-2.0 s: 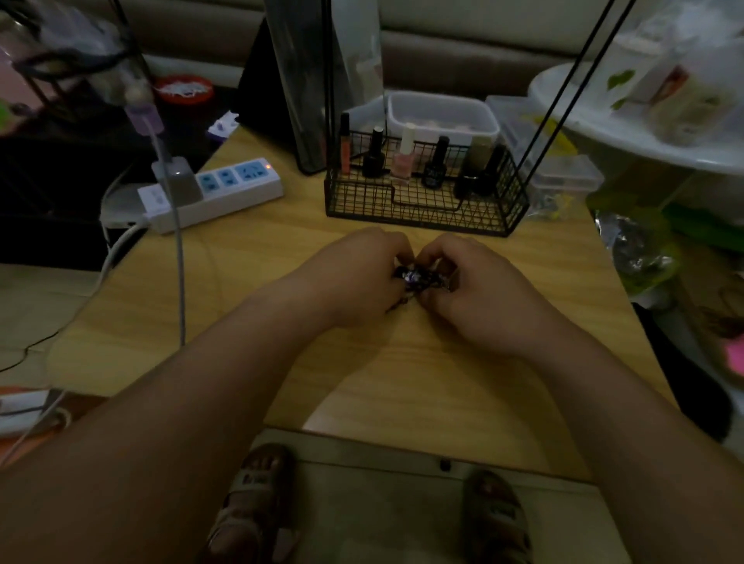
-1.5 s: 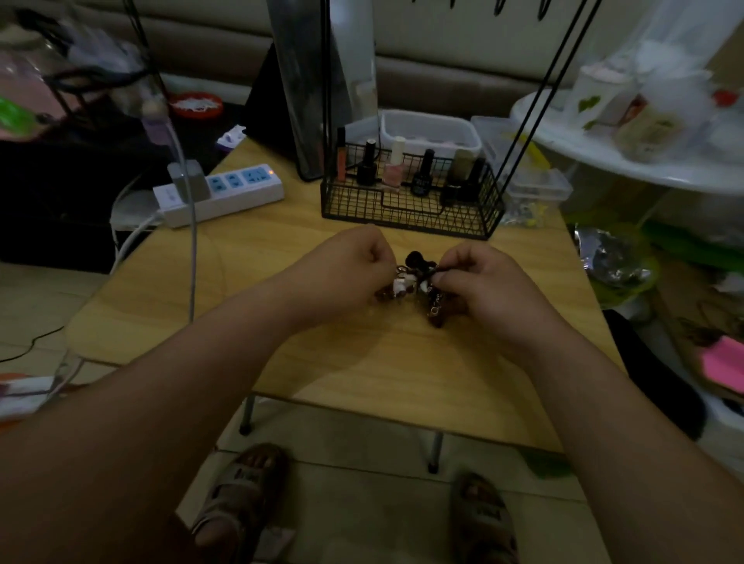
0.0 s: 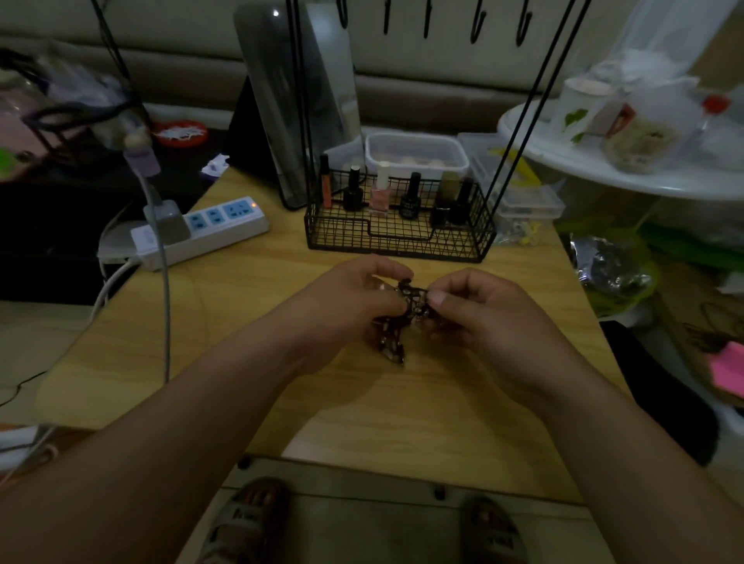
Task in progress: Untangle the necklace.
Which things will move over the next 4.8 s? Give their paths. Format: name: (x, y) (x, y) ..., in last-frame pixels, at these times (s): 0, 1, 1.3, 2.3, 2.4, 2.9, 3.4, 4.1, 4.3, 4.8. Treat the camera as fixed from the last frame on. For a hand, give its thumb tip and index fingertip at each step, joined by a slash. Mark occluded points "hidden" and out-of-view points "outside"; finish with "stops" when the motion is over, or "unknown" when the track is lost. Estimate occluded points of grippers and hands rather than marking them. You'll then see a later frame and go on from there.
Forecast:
tangled necklace bundle with charms: (402, 314) (390, 318) (389, 317) (401, 313) (402, 316) (406, 326) (400, 331) (399, 328) (405, 324) (399, 320)
left hand: (403, 305)/(414, 280) (396, 280)/(395, 286) (402, 270)/(395, 298) (404, 296)/(395, 302) (399, 297)/(396, 289) (400, 304)/(395, 304) (389, 299)/(403, 274) (383, 298)/(398, 272) (394, 314)/(407, 289) (398, 274)/(406, 300)
right hand: (431, 296)/(426, 298) (431, 278)/(420, 283) (404, 309)/(404, 303) (429, 282)/(425, 297) (430, 291)/(425, 309) (415, 306)/(441, 306) (407, 307)/(411, 303) (417, 319)/(413, 287) (422, 307)/(414, 300) (432, 319)/(404, 273)

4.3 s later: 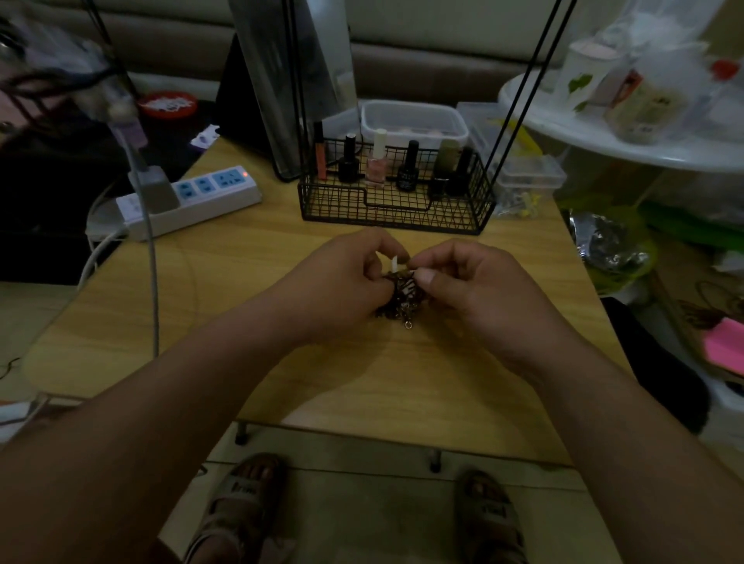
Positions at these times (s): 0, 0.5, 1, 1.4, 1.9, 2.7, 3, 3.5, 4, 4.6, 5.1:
tangled necklace bundle with charms: (402, 293) (396, 288) (364, 349) (356, 341) (403, 284) (410, 297) (403, 303) (441, 296) (400, 296) (392, 301) (410, 276)
left hand: (391, 283)/(404, 257) (395, 241)/(404, 267) (373, 268)/(373, 279) (357, 263)/(365, 270) (405, 278)/(407, 262) (408, 270)/(402, 267) (383, 250)/(384, 260) (420, 295)/(432, 259) (412, 283)/(412, 275) (414, 270)/(409, 277) (383, 236)/(392, 252)
right hand: (420, 275)/(411, 268) (430, 288)/(401, 241) (403, 308)/(384, 298) (340, 354)/(342, 336) (424, 260)/(418, 249) (415, 260)/(413, 264) (414, 276)/(413, 281) (466, 220)/(455, 217) (481, 239)/(476, 230) (423, 246)/(413, 290) (457, 249)/(451, 263)

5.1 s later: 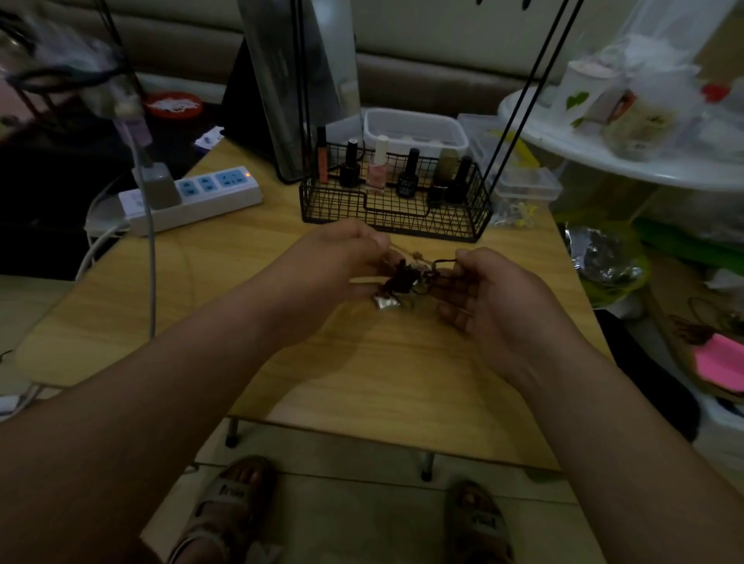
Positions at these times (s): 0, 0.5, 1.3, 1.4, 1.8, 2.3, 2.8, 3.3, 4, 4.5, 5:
tangled necklace bundle with charms: (407, 279) (410, 307) (399, 313) (403, 317) (404, 315) (402, 309) (406, 307) (403, 303) (397, 303) (408, 307) (395, 306)
left hand: (382, 239)/(390, 254) (412, 281)/(414, 287) (414, 273)/(402, 264) (419, 278)/(413, 273) (411, 259)/(407, 267) (403, 246)/(398, 258) (382, 244)/(382, 260) (373, 232)/(367, 246) (365, 257)/(371, 233) (386, 296)/(388, 291) (399, 277)/(390, 288)
right hand: (454, 254)/(447, 267) (448, 245)/(439, 269) (432, 255)/(425, 267) (429, 257)/(425, 266) (421, 263)/(423, 272) (419, 261)/(422, 274) (431, 252)/(431, 259) (459, 265)/(459, 255) (425, 305)/(420, 276) (443, 290)/(432, 280) (398, 305)/(405, 289)

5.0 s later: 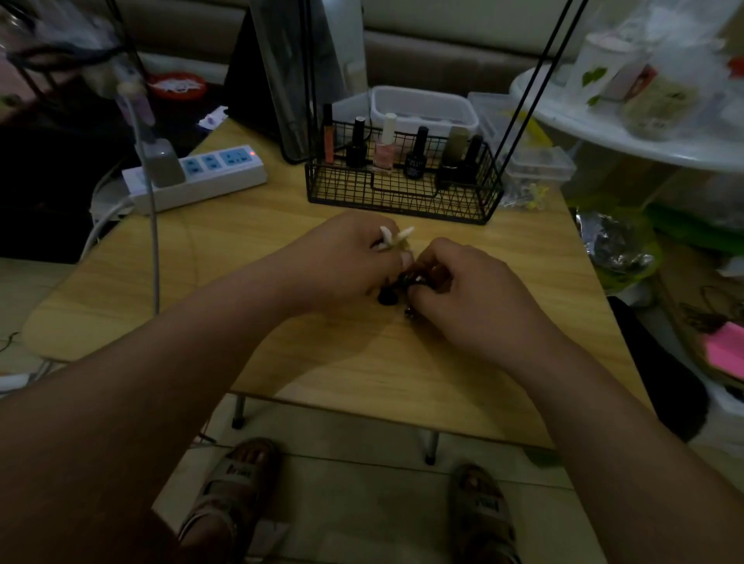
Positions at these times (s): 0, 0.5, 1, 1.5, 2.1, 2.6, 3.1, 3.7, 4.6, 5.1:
tangled necklace bundle with charms: (402, 286) (433, 295) (352, 309) (413, 292) (445, 284) (427, 266) (414, 271) (403, 279) (400, 274) (398, 285)
left hand: (406, 257)/(397, 268) (373, 158)/(381, 176) (374, 141)/(397, 156) (400, 149)/(409, 149) (445, 305)/(460, 239) (404, 242)/(419, 234) (414, 246)/(430, 248) (409, 266)/(429, 250) (405, 247)/(411, 242) (416, 259)/(433, 257)
right hand: (406, 285)/(413, 269) (454, 254)/(442, 252) (415, 262)/(410, 247) (415, 242)/(400, 257) (460, 234)/(436, 242) (475, 224)/(460, 241) (458, 231)/(444, 229) (455, 273)/(428, 212) (464, 232)/(462, 231) (454, 242)/(451, 220)

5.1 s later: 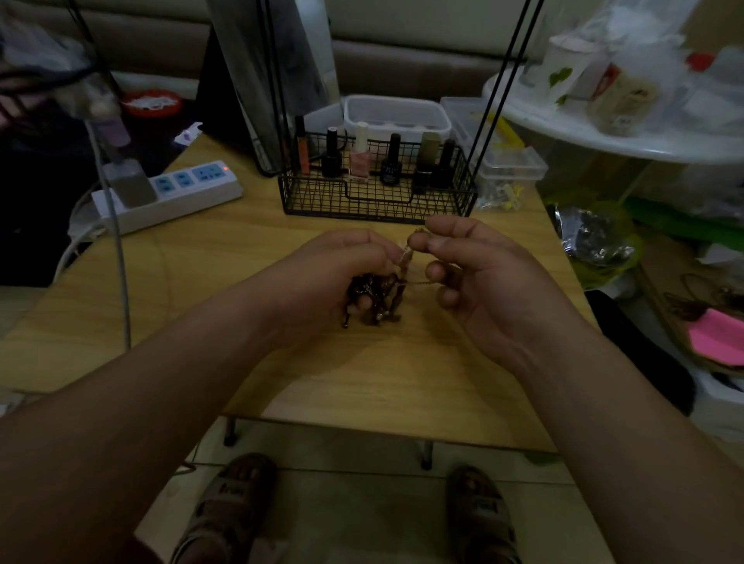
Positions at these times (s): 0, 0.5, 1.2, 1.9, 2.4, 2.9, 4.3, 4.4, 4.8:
tangled necklace bundle with charms: (374, 293) (378, 276) (367, 286) (356, 270) (377, 275) (387, 281) (391, 293) (391, 303) (406, 303)
left hand: (391, 266)/(407, 264) (389, 246)/(405, 227) (384, 246)/(401, 234) (357, 233)/(369, 227) (374, 245)/(390, 243) (378, 259)/(411, 190) (373, 270)/(394, 252) (379, 281)/(395, 261) (395, 291)/(401, 286)
right hand: (427, 248)/(423, 225) (420, 278)/(412, 261) (383, 295)/(382, 287) (407, 260)/(411, 264) (448, 217)/(441, 221) (461, 222)/(447, 214) (410, 271)/(408, 288) (407, 279)/(409, 298) (428, 243)/(421, 252)

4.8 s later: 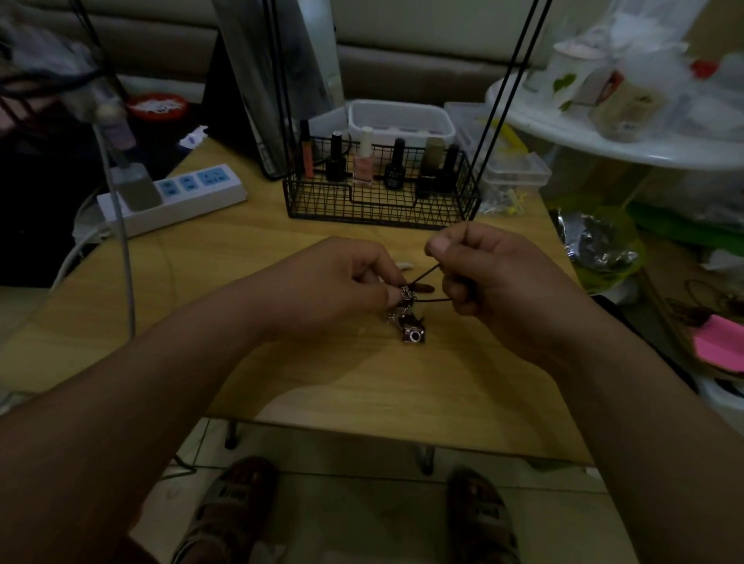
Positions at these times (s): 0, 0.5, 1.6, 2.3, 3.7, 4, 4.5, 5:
tangled necklace bundle with charms: (409, 308) (398, 283) (410, 277) (399, 297) (399, 295) (399, 296) (406, 301) (406, 310)
left hand: (398, 296)/(404, 291) (385, 243)/(382, 257) (416, 277)/(410, 268) (395, 266)/(385, 265) (386, 255)/(381, 260) (390, 264)/(387, 274) (393, 269)/(393, 278) (406, 296)/(406, 281)
right hand: (432, 248)/(425, 256) (396, 291)/(397, 290) (428, 243)/(434, 271) (413, 273)/(408, 253) (406, 264)/(409, 257) (406, 266)/(409, 259) (417, 275)/(419, 266) (418, 297)/(415, 277)

